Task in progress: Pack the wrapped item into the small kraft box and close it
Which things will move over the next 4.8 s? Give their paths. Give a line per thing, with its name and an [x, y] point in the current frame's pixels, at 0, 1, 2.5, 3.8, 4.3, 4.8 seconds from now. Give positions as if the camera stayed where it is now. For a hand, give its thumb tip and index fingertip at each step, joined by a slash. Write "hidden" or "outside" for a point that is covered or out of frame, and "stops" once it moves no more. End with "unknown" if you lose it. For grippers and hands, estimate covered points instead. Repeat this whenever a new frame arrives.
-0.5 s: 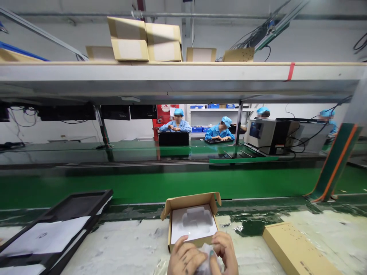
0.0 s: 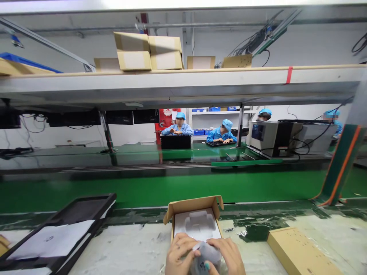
small kraft box with white insert: [195, 224] [193, 226] [194, 227] [199, 235] [194, 231] [193, 216]
item wrapped in translucent bag: [205, 258] [190, 228] [193, 230] hidden hidden hidden
left hand: [199, 252]/[200, 246] [186, 241]/[182, 223] [191, 250]/[188, 223] [177, 254]/[177, 223] [170, 227]/[172, 216] [173, 199]/[172, 204]
right hand: [206, 260]/[209, 243] [200, 231]/[192, 222] [194, 218]/[190, 220] [226, 244]/[215, 218] [219, 220]/[214, 213] [213, 195]/[213, 200]

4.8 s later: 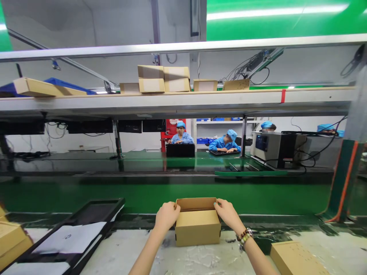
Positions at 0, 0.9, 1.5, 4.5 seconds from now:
small kraft box with white insert: [197, 224] [198, 228] [198, 229] [206, 262]
left hand: [179, 206]/[178, 211] [180, 236]/[183, 217] [181, 242]/[181, 223] outside
right hand: [216, 204]/[215, 209] [220, 230]/[217, 216] [220, 237]/[220, 222] outside

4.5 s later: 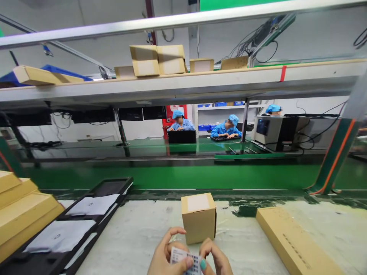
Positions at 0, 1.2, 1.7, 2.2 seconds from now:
white barcode label: [186, 261] outside outside [235, 217]
left hand: [193, 257]/[183, 233] outside outside [162, 233]/[168, 243]
right hand: [203, 262]/[201, 263] outside [202, 271]/outside [238, 222]/[239, 221]

